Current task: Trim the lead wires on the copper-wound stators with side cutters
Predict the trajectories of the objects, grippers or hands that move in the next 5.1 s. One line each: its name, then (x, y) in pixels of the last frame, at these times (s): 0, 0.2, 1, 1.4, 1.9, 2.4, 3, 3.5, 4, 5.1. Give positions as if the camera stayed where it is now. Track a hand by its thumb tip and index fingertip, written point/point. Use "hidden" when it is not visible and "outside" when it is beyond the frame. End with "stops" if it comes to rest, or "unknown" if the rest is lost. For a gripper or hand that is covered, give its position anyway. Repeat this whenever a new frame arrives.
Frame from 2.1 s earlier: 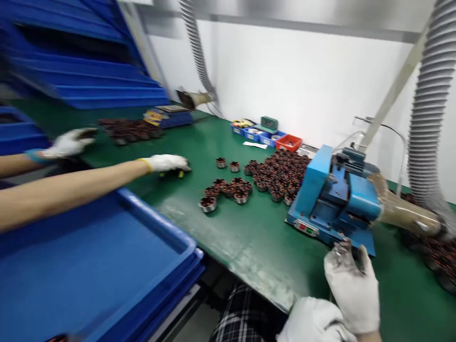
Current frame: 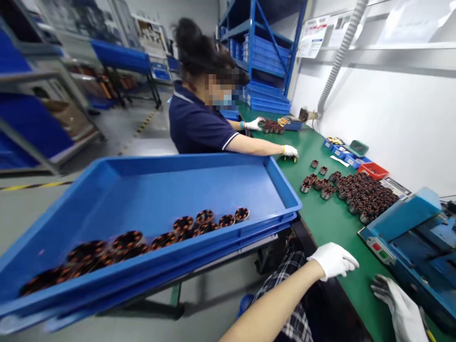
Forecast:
copper-wound stator: hidden hidden (357, 254) (392, 291) (388, 293) (386, 285) (385, 289) (387, 287) (374, 279) (385, 270)
left hand: (356, 272)/(354, 268) (332, 222)/(329, 219) (357, 262)/(357, 238) (385, 305)/(397, 275) (382, 306)/(395, 271) (390, 306)/(396, 266) (387, 307)/(398, 270) (390, 306)/(399, 267) (376, 292)/(380, 262) (376, 299)/(376, 244)

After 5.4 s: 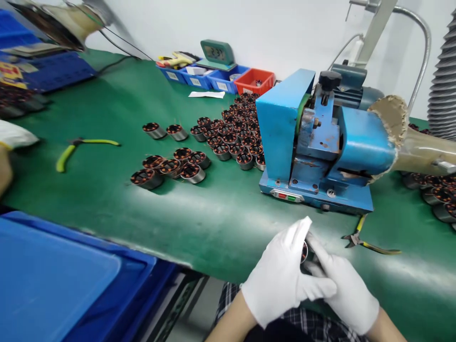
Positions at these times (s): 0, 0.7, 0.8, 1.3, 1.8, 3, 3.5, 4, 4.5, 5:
yellow-handled side cutters: (360, 239) (360, 239) (360, 239) (360, 239) (360, 239) (360, 239) (360, 239) (360, 239) (352, 293) (349, 288)
copper-wound stator: (302, 251) (299, 250) (299, 250) (297, 250) (321, 258) (316, 257) (299, 257) hidden hidden hidden
left hand: (334, 296)/(310, 221) (309, 251)/(313, 257) (308, 251)/(313, 257) (304, 266)/(307, 231) (316, 277)/(321, 264) (310, 267)/(323, 267) (303, 269)/(307, 249) (322, 266)/(326, 256) (321, 263)/(328, 273) (320, 263)/(325, 271)
right hand: (311, 261)/(299, 237) (338, 238)/(337, 252) (357, 236)/(352, 242) (318, 253)/(309, 249) (329, 257)/(331, 275) (330, 249)/(321, 257) (364, 249)/(346, 250) (355, 252)/(365, 230) (355, 312)/(342, 298) (346, 300)/(339, 294)

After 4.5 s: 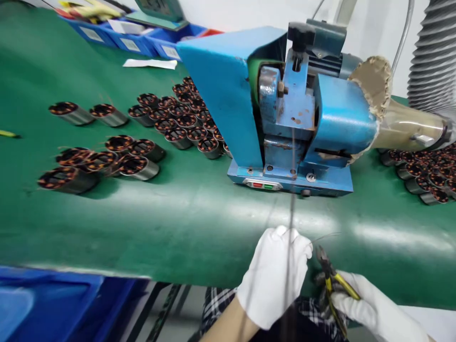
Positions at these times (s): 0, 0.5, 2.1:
yellow-handled side cutters: (333, 279) (329, 274) (363, 234)
left hand: (301, 253)/(309, 261) (301, 253)/(307, 259) (314, 295)/(318, 249)
right hand: (336, 295)/(324, 280) (327, 284)/(321, 276) (319, 309)/(304, 307)

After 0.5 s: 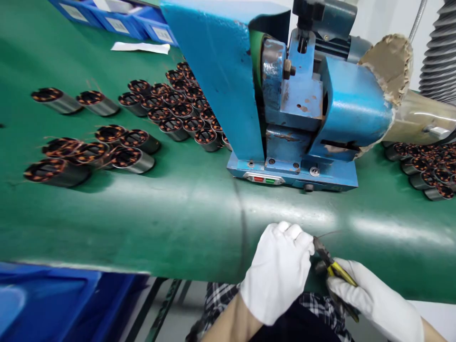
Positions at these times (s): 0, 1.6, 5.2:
yellow-handled side cutters: (333, 271) (371, 231) (395, 276)
copper-wound stator: hidden (310, 272) (299, 312)
left hand: (303, 248)/(309, 255) (320, 293)/(323, 246) outside/(317, 255)
right hand: (330, 280)/(323, 271) (327, 310)/(314, 312) (364, 272)/(334, 249)

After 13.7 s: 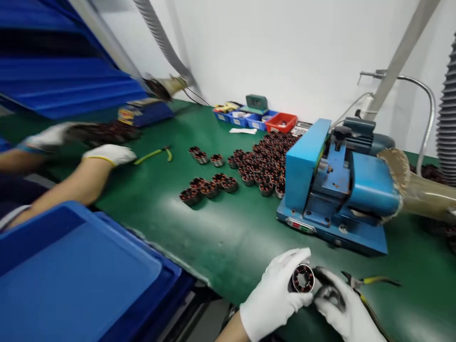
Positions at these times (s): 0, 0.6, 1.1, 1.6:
copper-wound stator: (303, 278) (314, 290) (312, 293) (312, 294)
left hand: (303, 302)/(303, 261) (317, 312)/(296, 245) (313, 315)/(308, 252) (321, 314)/(318, 272)
right hand: (315, 304)/(314, 274) (311, 281)/(311, 280) (387, 264)/(387, 264) (325, 287)/(318, 293)

